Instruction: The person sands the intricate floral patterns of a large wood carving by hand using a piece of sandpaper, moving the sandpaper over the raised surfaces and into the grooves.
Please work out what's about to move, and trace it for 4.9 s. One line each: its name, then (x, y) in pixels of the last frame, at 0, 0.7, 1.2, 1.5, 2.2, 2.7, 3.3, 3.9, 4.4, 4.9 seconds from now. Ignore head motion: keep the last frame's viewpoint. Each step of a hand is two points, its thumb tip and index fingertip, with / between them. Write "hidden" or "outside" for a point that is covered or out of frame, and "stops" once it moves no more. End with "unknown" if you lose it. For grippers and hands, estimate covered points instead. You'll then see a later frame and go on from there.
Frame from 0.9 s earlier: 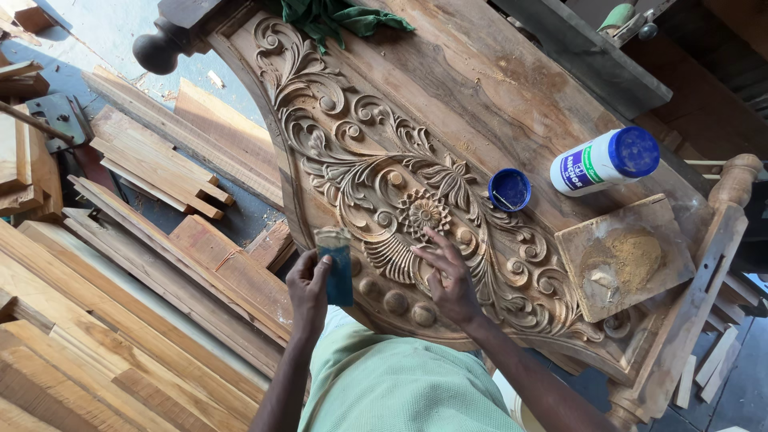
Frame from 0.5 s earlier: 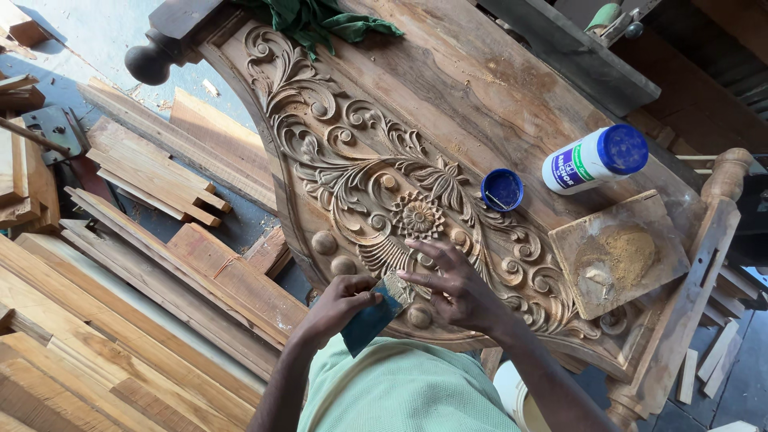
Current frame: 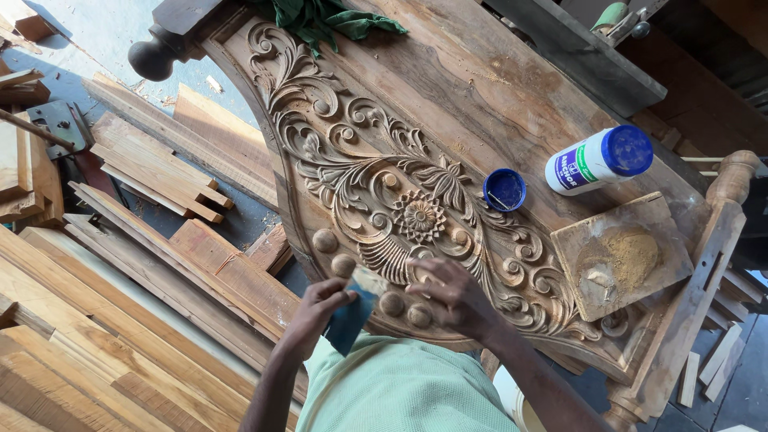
blue putty scraper blade: (353, 311) (335, 280) stops
left hand: (352, 295)/(359, 292) (327, 271)/(329, 264) stops
right hand: (421, 298)/(408, 289) (420, 300)/(403, 276) (415, 309)/(399, 279) (425, 304)/(404, 279) (418, 296)/(409, 277) (415, 263)/(399, 258) (417, 280)/(404, 269) (430, 277)/(415, 266) (419, 298)/(408, 289) (421, 296)/(408, 285)

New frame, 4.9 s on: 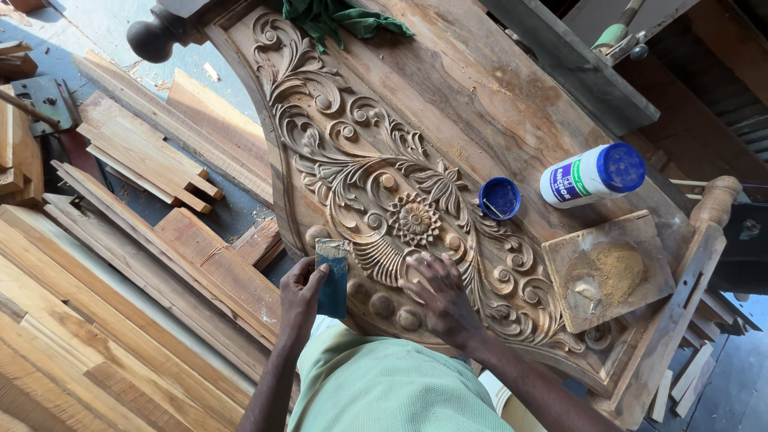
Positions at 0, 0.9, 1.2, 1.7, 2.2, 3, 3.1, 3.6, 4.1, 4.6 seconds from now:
blue putty scraper blade: (332, 278) (326, 291) (328, 291) (391, 312) (377, 268) (329, 227) (324, 222) (298, 226) (312, 220) (291, 230)
left hand: (326, 268)/(328, 261) (319, 285)/(323, 276) (321, 289)/(323, 277) (384, 294)/(395, 290) (370, 245)/(388, 244) (280, 276)/(275, 285) (269, 260)/(265, 271) (223, 279)/(216, 287) (230, 274)/(231, 281) (232, 271)/(233, 270)
right hand: (419, 297)/(406, 285) (415, 294)/(406, 284) (417, 301)/(399, 283) (414, 340)/(428, 256) (384, 286)/(394, 238) (321, 231)/(323, 220) (319, 228)/(317, 214) (316, 236)/(308, 206) (321, 237)/(314, 208) (312, 239)/(303, 210)

